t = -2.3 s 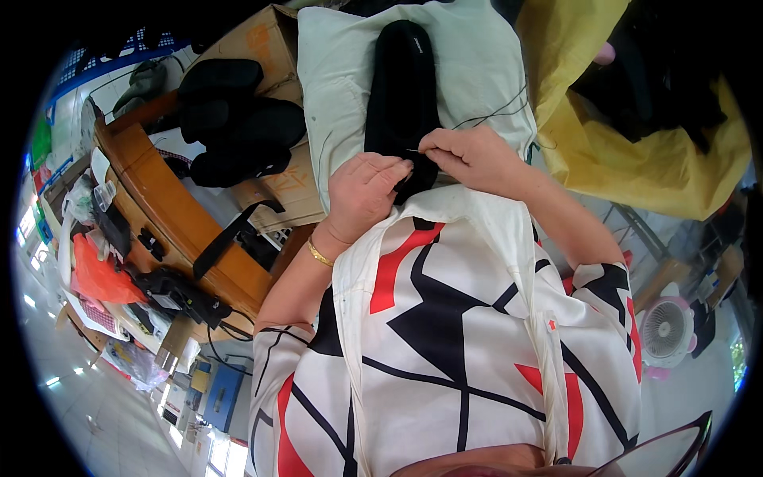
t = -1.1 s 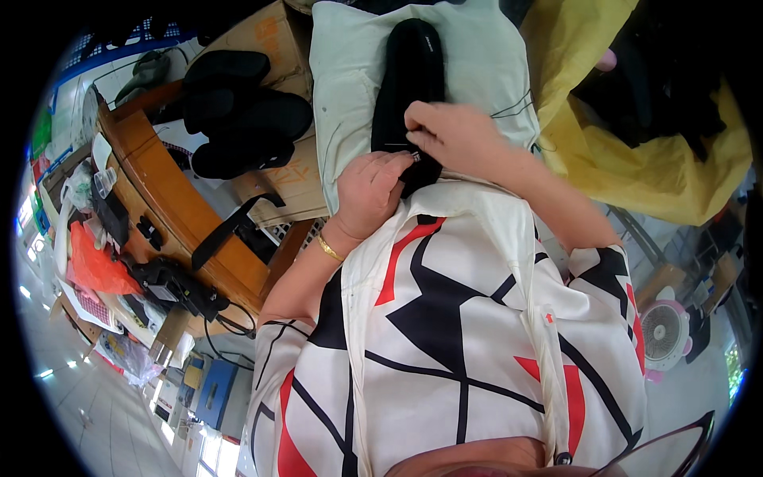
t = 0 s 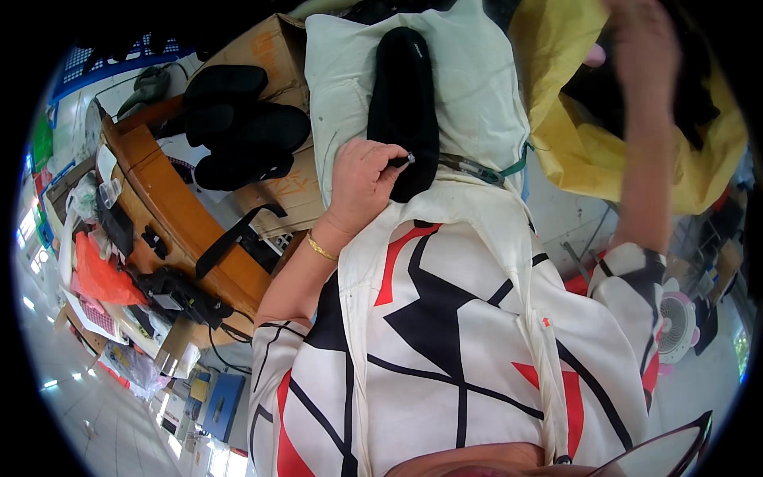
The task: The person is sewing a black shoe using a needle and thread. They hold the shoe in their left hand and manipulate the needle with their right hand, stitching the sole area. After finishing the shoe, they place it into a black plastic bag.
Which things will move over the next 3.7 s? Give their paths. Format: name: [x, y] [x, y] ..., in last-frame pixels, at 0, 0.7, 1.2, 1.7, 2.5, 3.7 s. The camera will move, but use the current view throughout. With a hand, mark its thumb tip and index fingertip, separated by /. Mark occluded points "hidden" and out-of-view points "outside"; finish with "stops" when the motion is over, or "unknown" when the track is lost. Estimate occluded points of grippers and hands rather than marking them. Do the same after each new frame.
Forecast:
right hand: outside [435, 164]/[428, 157] [433, 164]/[424, 158] [427, 165]/[422, 157] [429, 166]/[422, 160] [417, 164]/[422, 157]

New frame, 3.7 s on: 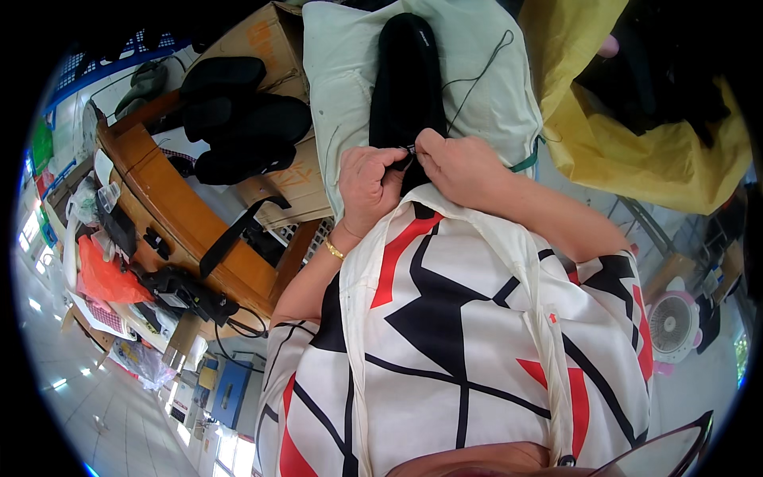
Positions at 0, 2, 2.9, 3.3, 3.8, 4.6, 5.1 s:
black shoe with a bow: [408, 100] [412, 101] [405, 109] [407, 104] [305, 106] [355, 113] [357, 106]
sewing needle with black thread: [412, 147] hidden [399, 79] [429, 69] [521, 33] [321, 48] [346, 55]
left hand: [403, 164]/[400, 154] [396, 163]/[405, 150] [400, 153]/[400, 143] [404, 172]/[377, 163] [254, 109]/[261, 85] [336, 98]/[313, 97] [340, 91]/[324, 92]
right hand: [424, 158]/[429, 150] outside [423, 107]/[418, 99] [429, 98]/[440, 94] [525, 61]/[536, 63] [341, 82]/[324, 57] [353, 91]/[357, 76]

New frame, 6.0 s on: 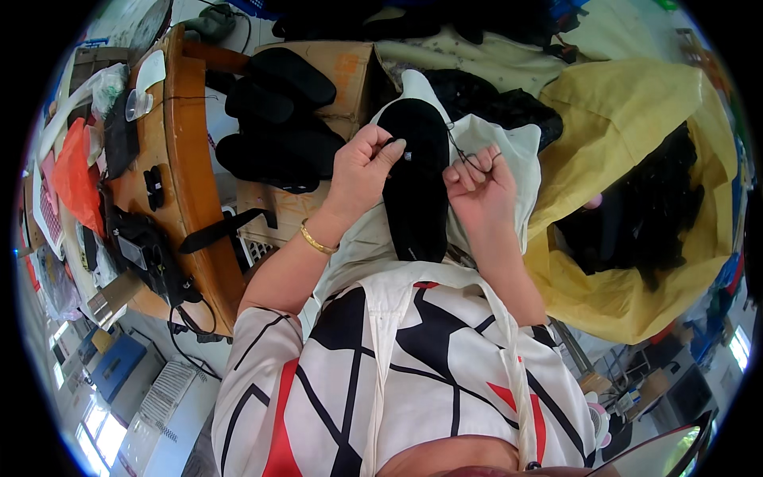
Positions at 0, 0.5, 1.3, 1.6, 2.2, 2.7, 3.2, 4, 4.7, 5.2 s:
black shoe with a bow: [416, 179] [419, 181] [429, 192] [412, 188] [409, 191] [411, 191] [415, 194] [410, 199] [423, 186] [426, 192]
sewing needle with black thread: [459, 161] [465, 174] [479, 177] [418, 161] [414, 162] [412, 156] [414, 157] [402, 145] [649, 225] [451, 158]
left hand: [403, 145]/[396, 152] [402, 143]/[392, 151] [431, 157]/[406, 146] [400, 149]/[393, 152] [402, 148]/[396, 154] [403, 147]/[398, 154] [406, 145]/[399, 154] [400, 147]/[402, 152] [405, 144]/[403, 146] [400, 161]/[420, 144]
right hand: [495, 145]/[491, 168] [509, 160]/[499, 174] [482, 185]/[480, 180] [428, 179]/[428, 177] [424, 175]/[424, 173] [423, 176]/[427, 172] [425, 170]/[430, 168] [416, 147]/[420, 146] [655, 231]/[651, 234] [462, 166]/[460, 154]

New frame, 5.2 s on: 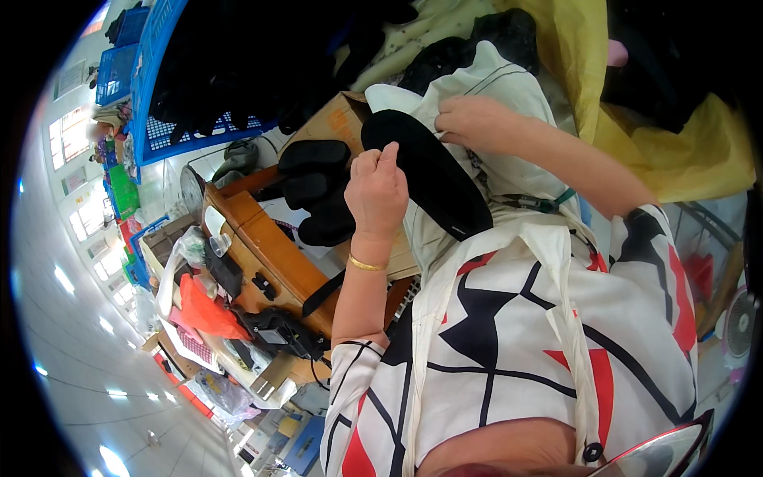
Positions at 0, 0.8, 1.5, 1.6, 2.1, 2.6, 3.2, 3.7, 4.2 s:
black shoe with a bow: [432, 173] [428, 185] [461, 212] [464, 215] [473, 203] stops
sewing needle with black thread: [436, 131] [386, 133] [464, 154] [465, 164] [478, 155] [467, 171] [581, 45] [650, 59] [639, 55]
left hand: [394, 166]/[393, 145] [401, 160]/[390, 139] [466, 162]/[466, 169] [479, 170]/[475, 180] [470, 181]/[463, 183] [465, 175]/[465, 178] [459, 188]/[460, 191] [451, 180]/[452, 185] [463, 179]/[455, 183]
right hand: [450, 129]/[440, 122] [399, 126]/[402, 145] [481, 155]/[478, 150] [483, 165]/[478, 162] [496, 148]/[495, 143] [476, 166]/[477, 164] [602, 36]/[603, 42] [653, 54]/[651, 56] [644, 48]/[643, 50]

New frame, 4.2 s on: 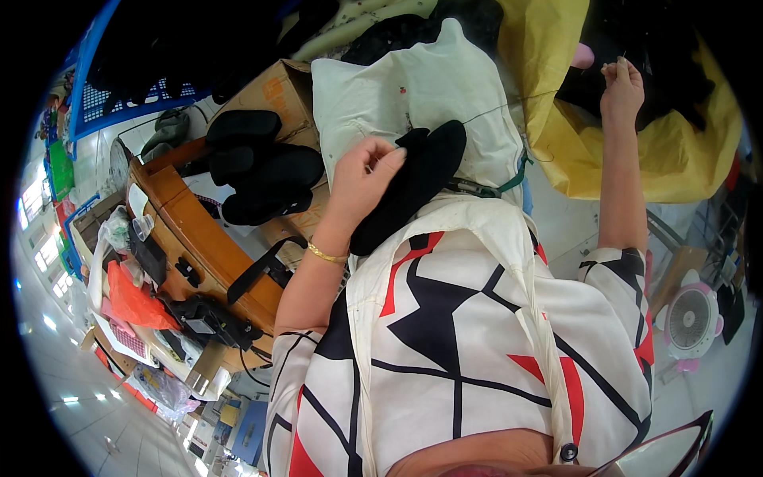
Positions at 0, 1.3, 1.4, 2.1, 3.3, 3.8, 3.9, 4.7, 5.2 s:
sewing needle with black thread: [612, 62] [596, 66] [592, 68] [438, 132] [644, 45] [652, 45] [653, 37] [425, 141] [419, 147]
left hand: [402, 158]/[393, 162] [417, 147]/[414, 148] [413, 144]/[411, 145] [415, 150]/[420, 159] [412, 158]/[413, 159] [418, 153]/[412, 151] [415, 155]/[411, 153] [401, 146]/[397, 146] [397, 138]/[397, 139]
right hand: [620, 57]/[617, 59] [628, 64]/[627, 55] [596, 72]/[593, 60] [443, 140]/[439, 133] [655, 48]/[650, 47] [663, 47]/[659, 46] [674, 41]/[667, 39] [441, 143]/[440, 140] [464, 182]/[470, 172]

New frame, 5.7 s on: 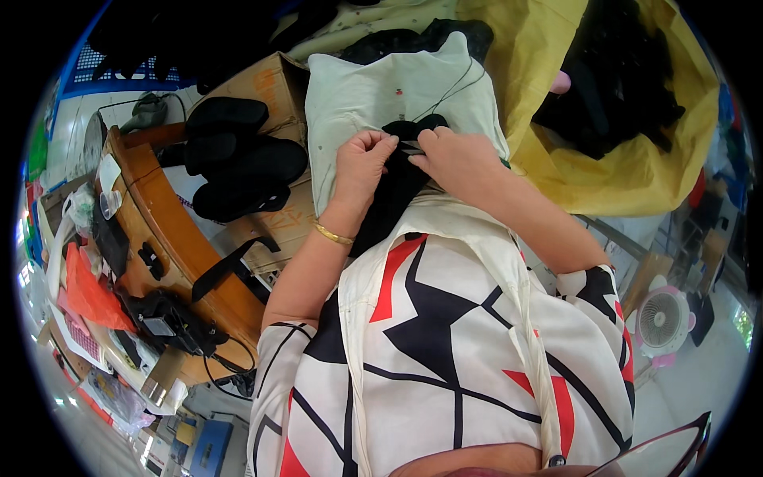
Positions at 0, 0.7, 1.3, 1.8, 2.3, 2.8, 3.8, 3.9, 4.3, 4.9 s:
black shoe with a bow: [395, 182] [395, 183] [403, 177] [406, 181] [381, 135] [365, 145] [364, 147] [364, 148] [370, 148] [373, 148]
sewing needle with black thread: [436, 128] [436, 128] [449, 116] [447, 117] [622, 87] [393, 138] [425, 154] [429, 152] [427, 152] [434, 140]
small metal thread snips: [414, 148] [425, 166] [466, 183] [466, 183] [466, 183] hidden hidden hidden hidden hidden
left hand: [396, 137]/[393, 139] [391, 136]/[391, 137] [389, 149]/[389, 157] [409, 163]/[404, 175] [385, 168]/[389, 152] [393, 191]/[379, 184] [390, 185]/[378, 181] [388, 187]/[381, 182] [396, 188]/[384, 183] [403, 186]/[386, 182]
right hand: [417, 162]/[434, 150] [430, 179]/[444, 170] [456, 144]/[444, 135] [455, 139]/[449, 135] [621, 101]/[621, 93] [387, 174]/[407, 161] [408, 170]/[418, 173] [412, 168]/[421, 174] [412, 173]/[428, 179] [421, 157]/[425, 170]

